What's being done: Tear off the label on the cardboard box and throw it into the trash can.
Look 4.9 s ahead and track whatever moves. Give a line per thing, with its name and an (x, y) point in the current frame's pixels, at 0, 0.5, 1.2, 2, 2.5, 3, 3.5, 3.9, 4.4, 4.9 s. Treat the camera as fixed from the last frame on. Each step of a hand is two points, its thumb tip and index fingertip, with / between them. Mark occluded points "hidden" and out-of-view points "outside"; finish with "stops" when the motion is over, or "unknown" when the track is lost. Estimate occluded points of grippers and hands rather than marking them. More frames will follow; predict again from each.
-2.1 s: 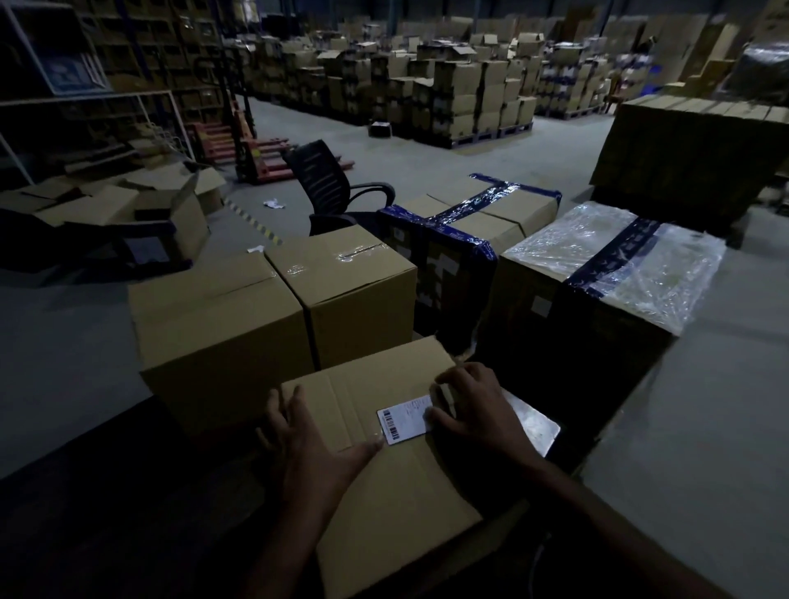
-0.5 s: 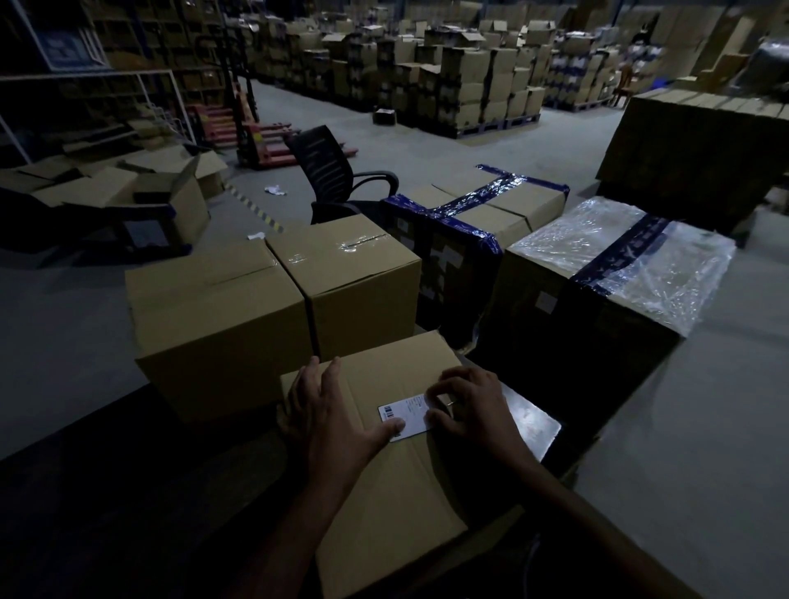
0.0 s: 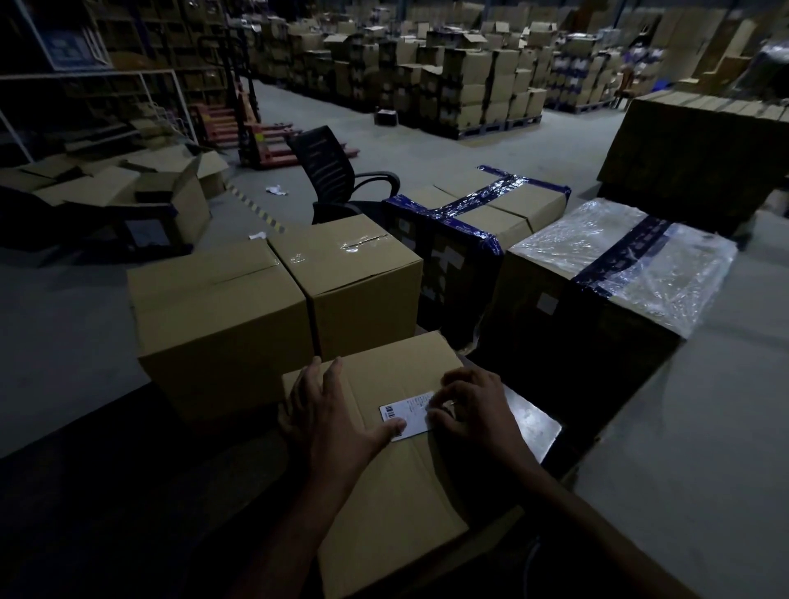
left hand: (403, 416)/(334, 354) (403, 414)/(332, 352) (402, 417)/(333, 355) (398, 413)/(335, 357) (397, 418)/(337, 356) (398, 419)/(340, 355) (400, 438)/(347, 357) stops
right hand: (427, 411)/(430, 398) (432, 415)/(434, 404) (429, 417)/(435, 399) (422, 404)/(427, 386) (415, 406)/(427, 396) (416, 405)/(428, 395) (416, 405)/(426, 393) (426, 387)/(429, 383) (433, 382)/(431, 387) (433, 381)/(434, 386)

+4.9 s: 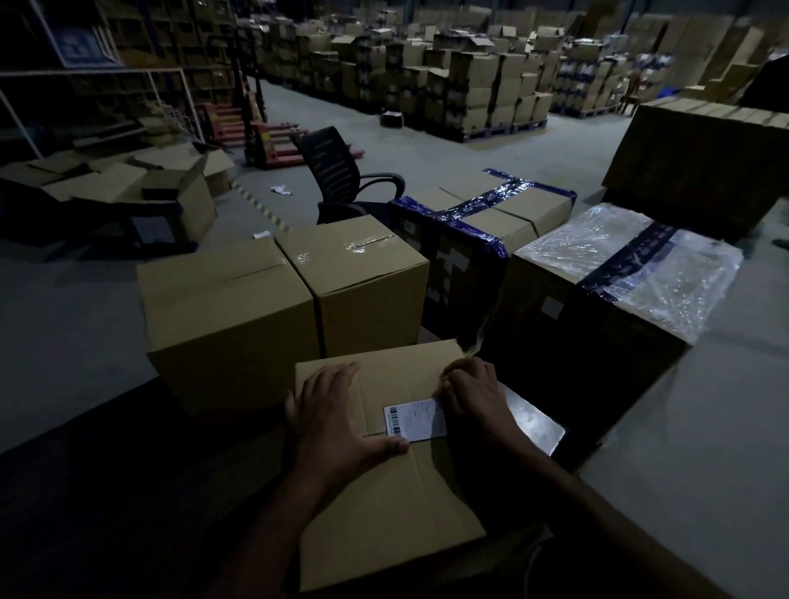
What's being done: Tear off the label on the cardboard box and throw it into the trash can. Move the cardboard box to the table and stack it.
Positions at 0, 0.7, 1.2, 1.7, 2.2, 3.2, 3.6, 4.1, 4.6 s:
brown cardboard box: (390, 464) (390, 464) (390, 464) (390, 464) (390, 464) (390, 464) (409, 487) (338, 486) (193, 334)
white barcode label: (415, 420) (413, 414) (469, 416) (596, 484) outside hidden hidden hidden hidden
left hand: (410, 437)/(354, 357) (373, 382)/(360, 360) (374, 409)/(360, 386) (603, 473)/(605, 455) (689, 575)/(676, 562) (662, 495)/(646, 471) (408, 493)/(327, 454) (207, 506)/(196, 488) outside
right hand: (441, 382)/(441, 387) (421, 407)/(428, 373) (484, 410)/(489, 405) (615, 487)/(610, 480) outside (609, 490)/(604, 482) (505, 466)/(500, 432) (443, 440)/(443, 404) (346, 283)/(351, 227)

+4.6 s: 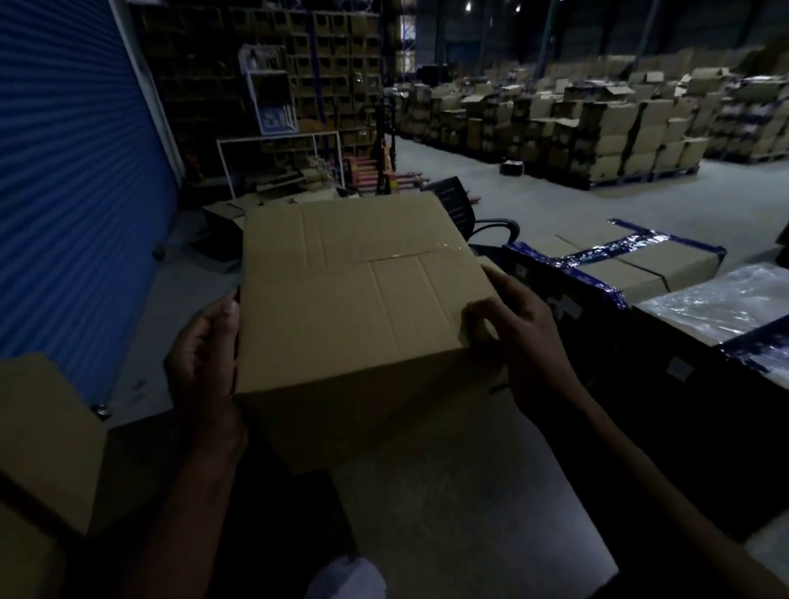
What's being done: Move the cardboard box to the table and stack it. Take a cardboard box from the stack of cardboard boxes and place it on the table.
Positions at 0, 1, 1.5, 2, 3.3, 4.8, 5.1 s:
brown cardboard box: (364, 321) (479, 219) (469, 232) stops
left hand: (224, 303)/(251, 312) (442, 171)/(430, 175) (429, 178)/(433, 187) (460, 214)/(440, 202) outside outside outside
right hand: (474, 297)/(481, 259) (563, 160)/(555, 155) (549, 175)/(548, 175) (530, 203)/(543, 181) outside outside outside

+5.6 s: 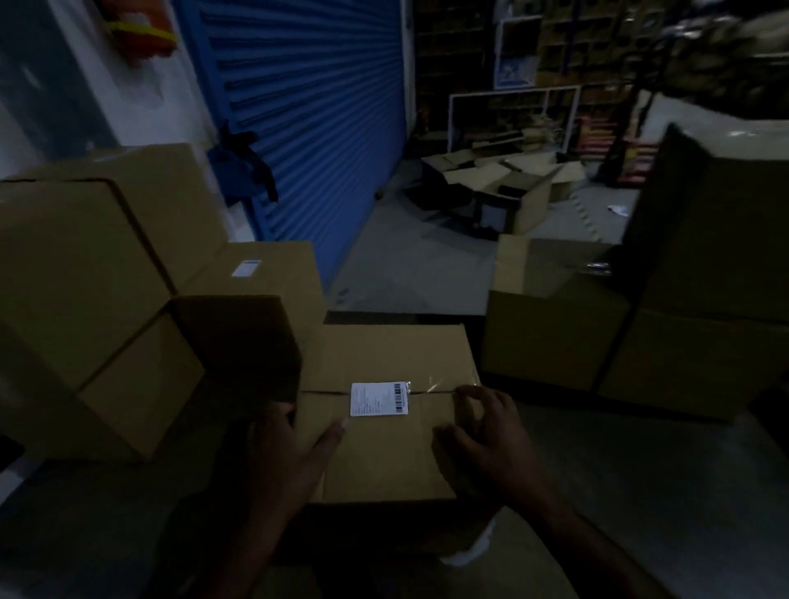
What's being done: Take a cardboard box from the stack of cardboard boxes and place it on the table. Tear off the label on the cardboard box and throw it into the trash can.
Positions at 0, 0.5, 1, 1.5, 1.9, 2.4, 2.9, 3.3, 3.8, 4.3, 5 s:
brown cardboard box: (388, 430) (607, 472) (700, 509) (715, 501) stops
white barcode label: (380, 399) (613, 436) (724, 480) (724, 473) (724, 473) (718, 467) (719, 463) (717, 456) (717, 453) (721, 464) (724, 467)
left hand: (348, 420)/(302, 413) (571, 446)/(520, 419) (661, 469)/(612, 434) (730, 469)/(660, 376) (725, 478)/(666, 381) (722, 477)/(667, 385) (716, 463)/(678, 369) (725, 461)/(679, 366) (730, 462)/(680, 368) (720, 465)/(682, 367) (721, 466)/(684, 369)
right hand: (442, 427)/(459, 387) (694, 493)/(722, 459) outside outside/(778, 498) (759, 484)/(754, 477) (751, 463)/(749, 459) (741, 460)/(744, 444) (741, 451)/(721, 438) (736, 448)/(707, 434) (747, 456)/(739, 445) (780, 470)/(762, 466)

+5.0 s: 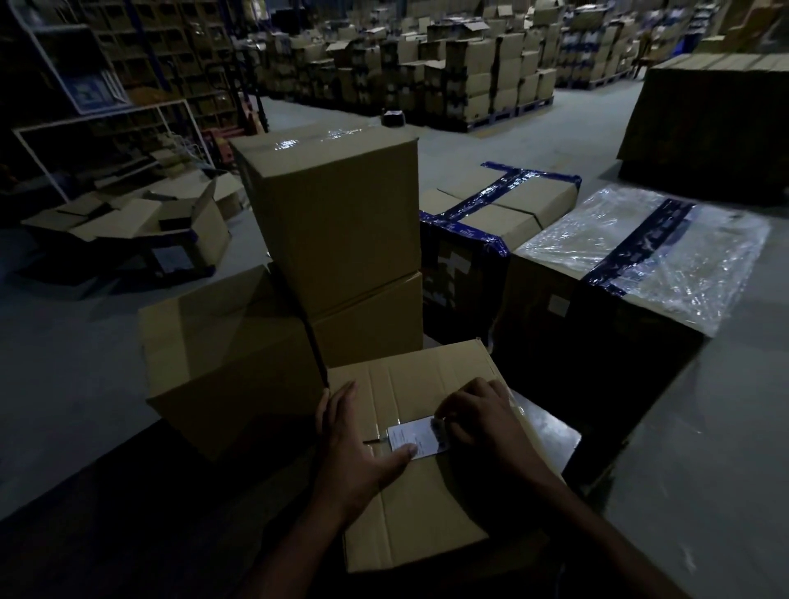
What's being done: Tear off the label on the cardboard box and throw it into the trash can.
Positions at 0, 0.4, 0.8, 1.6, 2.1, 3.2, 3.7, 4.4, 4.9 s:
brown cardboard box: (429, 457) (430, 457) (439, 455) (443, 455) (444, 455) (444, 455) (444, 455) (444, 455) (452, 457)
white barcode label: (418, 438) (421, 436) (425, 433) (451, 445) (449, 446) (445, 447) (444, 448) (450, 446) (455, 441)
left hand: (414, 444)/(354, 376) (424, 445)/(362, 356) (419, 429)/(366, 348) (448, 427)/(362, 360) (450, 434)/(370, 364) (447, 433)/(369, 364) (446, 431)/(367, 365) (448, 426)/(372, 357) (441, 422)/(382, 350)
right hand: (442, 418)/(435, 415) (478, 468)/(473, 456) (498, 452)/(506, 457) (472, 400)/(472, 392) (457, 424)/(461, 413) (438, 423)/(436, 410) (437, 423)/(432, 411) (484, 464)/(485, 434) (483, 428)/(472, 405)

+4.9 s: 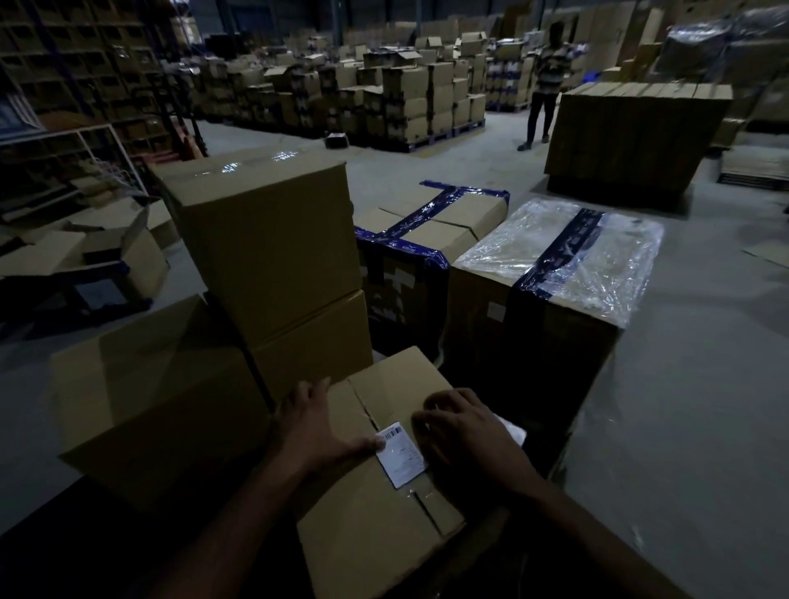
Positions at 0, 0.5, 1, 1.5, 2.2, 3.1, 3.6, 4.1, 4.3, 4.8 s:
white barcode label: (399, 455) (395, 462) (394, 462) (394, 460) (393, 460) (393, 458) (410, 453) (488, 449) (553, 477) outside
left hand: (384, 438)/(324, 372) (381, 449)/(306, 401) (383, 448)/(304, 397) (382, 446)/(304, 394) (380, 449)/(304, 396) (357, 424)/(306, 398) (342, 423)/(307, 403) (366, 417)/(343, 376) (517, 454)/(499, 408) (622, 596)/(606, 555)
right hand: (424, 438)/(414, 417) (402, 441)/(398, 437) (397, 432)/(391, 424) (399, 427)/(391, 419) (400, 424)/(390, 419) (389, 449)/(394, 421) (417, 450)/(410, 439) (497, 439)/(491, 429) (559, 473)/(556, 474) outside

